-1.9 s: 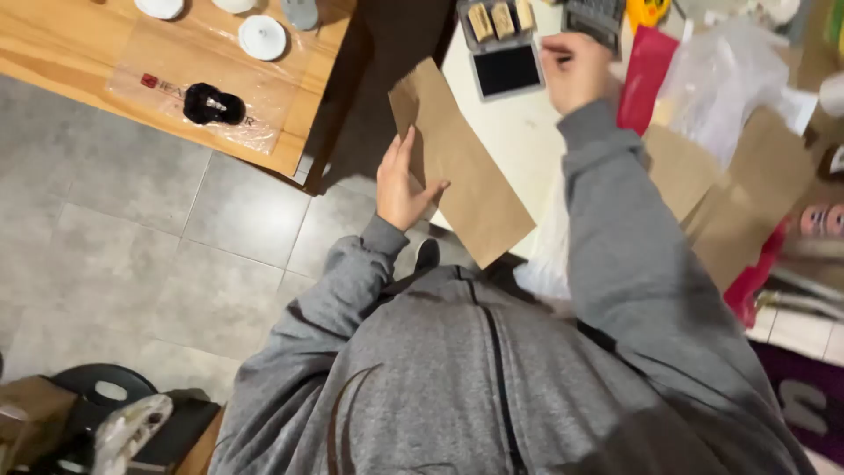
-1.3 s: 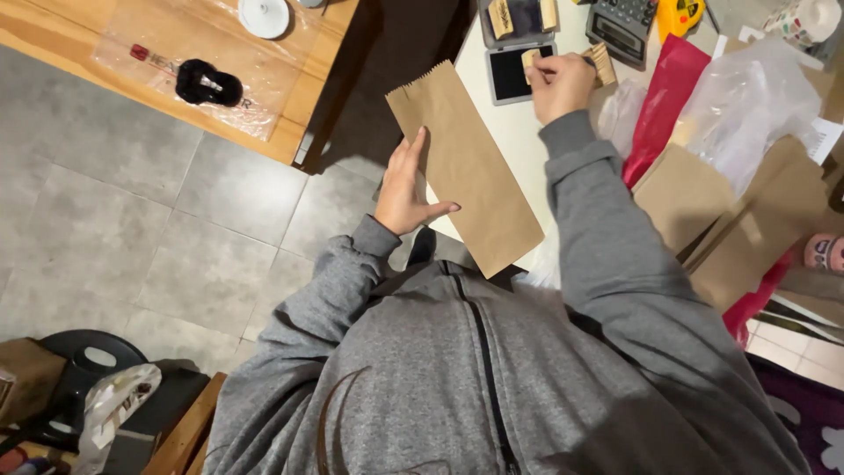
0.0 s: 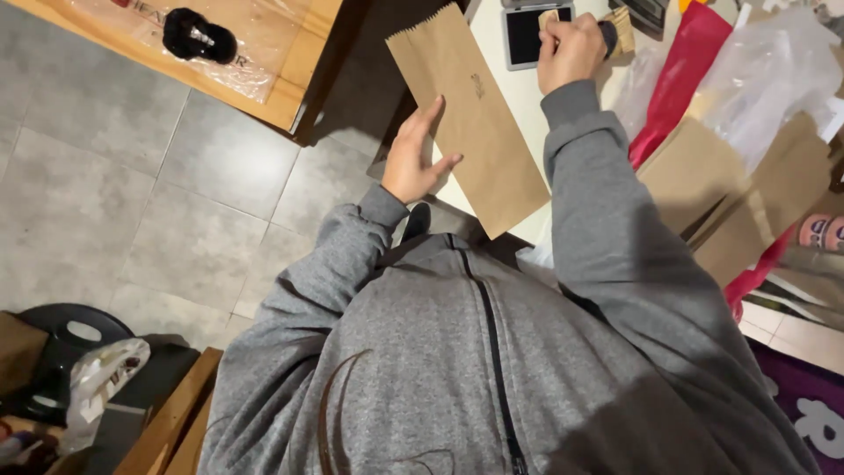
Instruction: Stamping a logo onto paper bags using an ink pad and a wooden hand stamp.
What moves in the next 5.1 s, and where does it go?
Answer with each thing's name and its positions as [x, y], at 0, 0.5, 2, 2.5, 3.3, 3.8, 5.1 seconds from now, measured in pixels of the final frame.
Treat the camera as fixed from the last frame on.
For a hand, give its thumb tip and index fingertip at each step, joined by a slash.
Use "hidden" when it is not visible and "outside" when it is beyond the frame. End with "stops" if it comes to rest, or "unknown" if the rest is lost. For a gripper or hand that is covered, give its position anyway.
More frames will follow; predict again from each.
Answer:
small wooden stamp: [549, 21] [475, 182] hidden outside stops
small wooden stamp: hidden hidden [549, 37] [473, 107] [540, 164] [561, 52] outside
large wooden stamp with round face: [616, 34] [616, 34] [616, 34] [616, 34] [616, 34] [616, 34] [554, 30]
left hand: [456, 161]/[439, 100] [450, 149]/[442, 100] [460, 165]/[430, 96] [472, 174]/[431, 87] stops
right hand: [549, 34]/[548, 29] [483, 191]/[480, 192] [552, 49]/[555, 40] [479, 115]/[486, 106] [542, 178]/[550, 161] [569, 74]/[578, 56] [537, 44]/[564, 18]

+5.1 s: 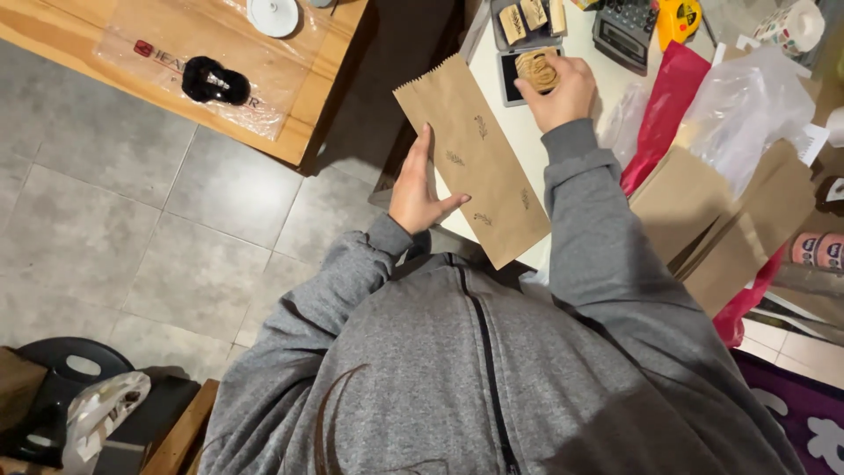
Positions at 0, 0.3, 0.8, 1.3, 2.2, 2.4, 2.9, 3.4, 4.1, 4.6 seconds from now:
brown paper bag: [472, 160] [468, 161] [463, 159] [463, 158] [370, 256] [281, 329] [63, 246] outside outside outside
large wooden stamp with round face: [537, 70] [545, 67] [499, 174] [492, 175] [672, 275] stops
left hand: [462, 199]/[424, 128] [464, 200]/[426, 129] [456, 176]/[425, 123] [453, 182]/[434, 128] [331, 275]/[335, 268] [254, 320]/[254, 332] outside outside outside [22, 321]/[10, 339]
right hand: [522, 82]/[546, 59] [528, 76]/[546, 64] [486, 196]/[499, 168] [478, 199]/[488, 180] [607, 103]/[618, 90] [437, 198]/[424, 175] [126, 213]/[136, 227] outside [15, 133]/[33, 129] [217, 341]/[230, 336]

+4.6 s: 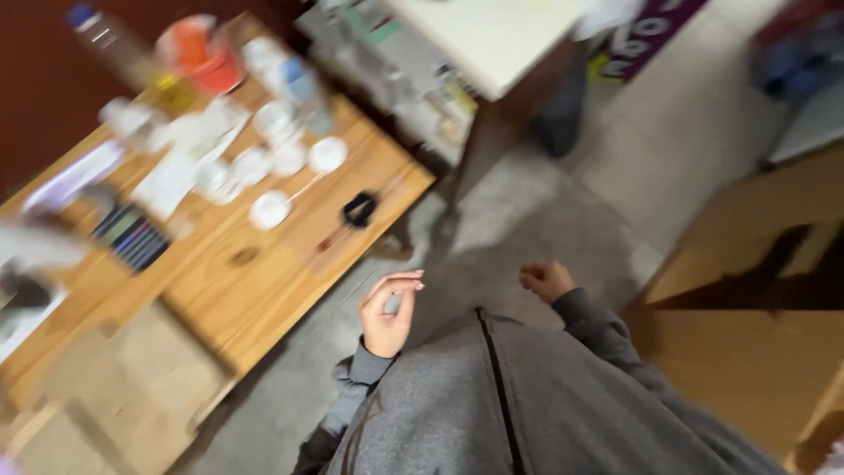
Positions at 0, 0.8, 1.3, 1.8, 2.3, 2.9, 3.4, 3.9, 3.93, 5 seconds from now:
brown paper bag: hidden outside outside outside outside outside [540, 9] [526, 17] [526, 15] [543, 7]
small wooden stamp: [342, 37] [342, 37] [342, 37] [342, 37] [342, 37] [342, 37] [342, 37] [342, 37] [342, 37] outside
left hand: [411, 282]/[421, 288] outside outside outside outside outside outside outside outside outside
right hand: [521, 276]/[522, 269] [701, 38]/[698, 36] outside outside outside outside outside outside outside outside

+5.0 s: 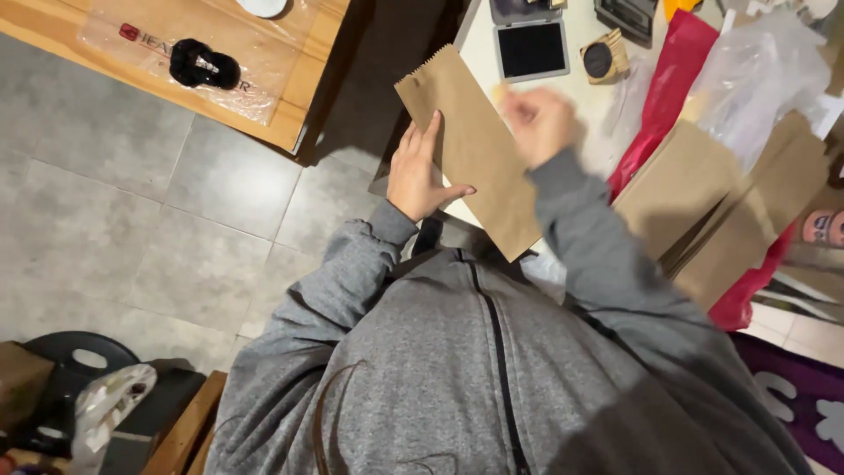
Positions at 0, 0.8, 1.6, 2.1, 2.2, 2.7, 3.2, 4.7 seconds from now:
small wooden stamp: outside outside outside outside outside [542, 55] [520, 182] [540, 9]
small wooden stamp: [501, 96] [532, 54] [511, 111] [520, 16] stops
left hand: [469, 195]/[435, 112] [450, 186]/[434, 125] [446, 174]/[434, 125] [458, 174]/[437, 121] [459, 174]/[436, 122] [459, 177]/[432, 128] [462, 174]/[430, 123] [469, 198]/[435, 128]
right hand: [511, 109]/[509, 106] [536, 66]/[533, 60] [521, 122]/[527, 118] [540, 2]/outside outside [541, 65]/[542, 60] [513, 187]/[517, 186] [569, 9]/[573, 10]

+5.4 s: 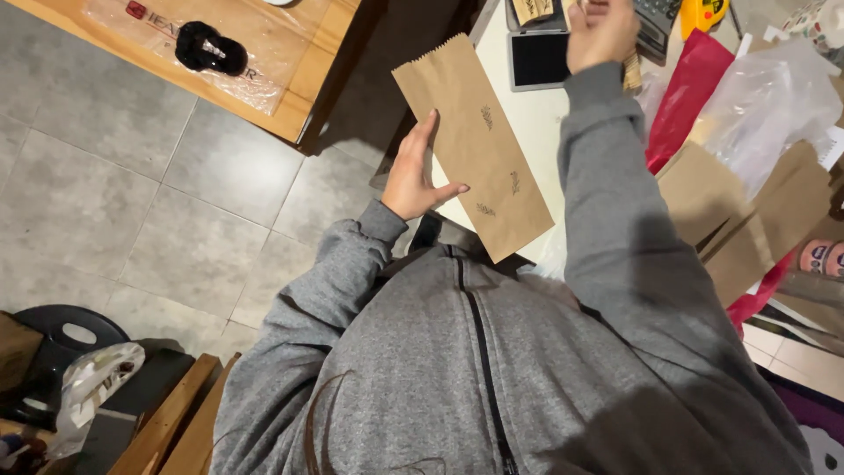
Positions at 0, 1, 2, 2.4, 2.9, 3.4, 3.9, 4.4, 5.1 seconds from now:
brown paper bag: [473, 146] [461, 152] [504, 145] [484, 148] [484, 169] [494, 205] outside outside outside
small wooden stamp: [578, 8] [469, 134] [551, 27] stops
large wooden stamp with round face: [630, 73] [630, 73] [564, 42] [558, 47] [499, 164] [537, 117] [600, 56] hidden hidden
left hand: [461, 190]/[433, 114] [476, 188]/[433, 98] [473, 186]/[436, 105] [473, 190]/[435, 107] [455, 157]/[437, 109] [427, 156]/[448, 146] [160, 326]/[149, 343] outside outside
right hand: [575, 10]/outside [474, 147]/[477, 144] [543, 65]/[555, 52] [539, 57]/[559, 44] [481, 180]/[496, 157] [532, 128]/[545, 113] [607, 88]/[607, 48] [102, 180]/[82, 162] outside

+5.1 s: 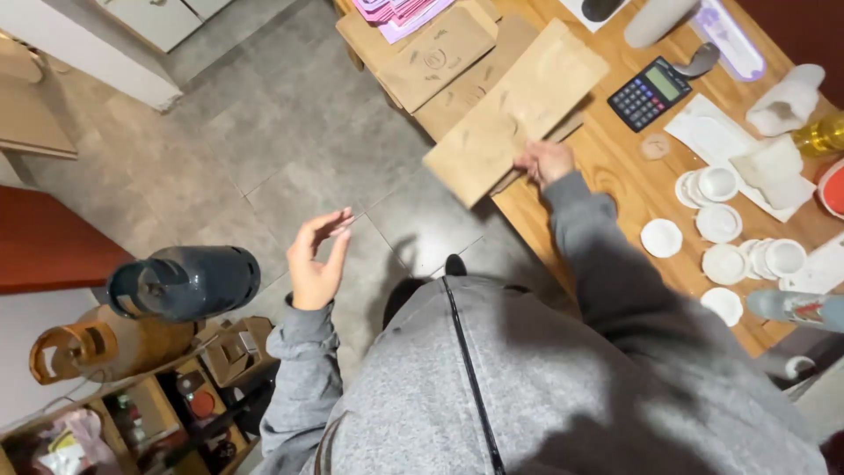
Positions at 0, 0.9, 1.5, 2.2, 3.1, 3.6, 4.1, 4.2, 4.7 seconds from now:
brown paper bag: [517, 113] [677, 212] hidden hidden hidden hidden hidden hidden hidden
left hand: [348, 230]/[340, 212] [595, 283]/[605, 290] outside outside outside outside outside outside outside
right hand: [531, 143]/[530, 145] [549, 443]/[547, 437] outside outside outside outside outside outside outside

